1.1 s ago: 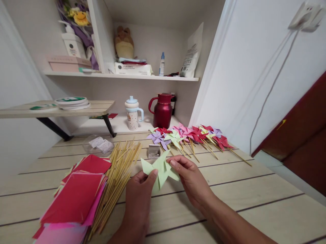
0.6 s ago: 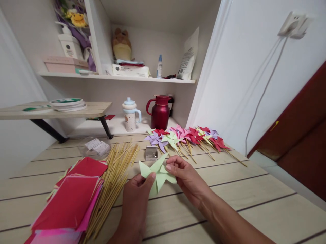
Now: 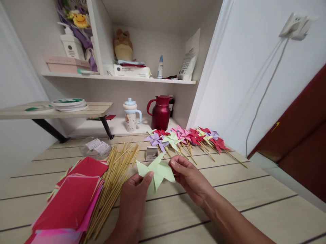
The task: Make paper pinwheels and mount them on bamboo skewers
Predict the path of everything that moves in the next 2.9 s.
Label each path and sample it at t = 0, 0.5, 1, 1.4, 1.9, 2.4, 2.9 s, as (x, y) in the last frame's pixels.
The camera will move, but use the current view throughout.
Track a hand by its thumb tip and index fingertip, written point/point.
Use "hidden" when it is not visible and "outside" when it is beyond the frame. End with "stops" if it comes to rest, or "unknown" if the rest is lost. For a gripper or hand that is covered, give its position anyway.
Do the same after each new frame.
right hand: (171, 161)/(173, 166) (166, 172)/(169, 171) (166, 169)/(170, 170) (168, 172)/(166, 162) (166, 182)/(167, 173) (167, 177)/(168, 173) (162, 179)/(171, 178)

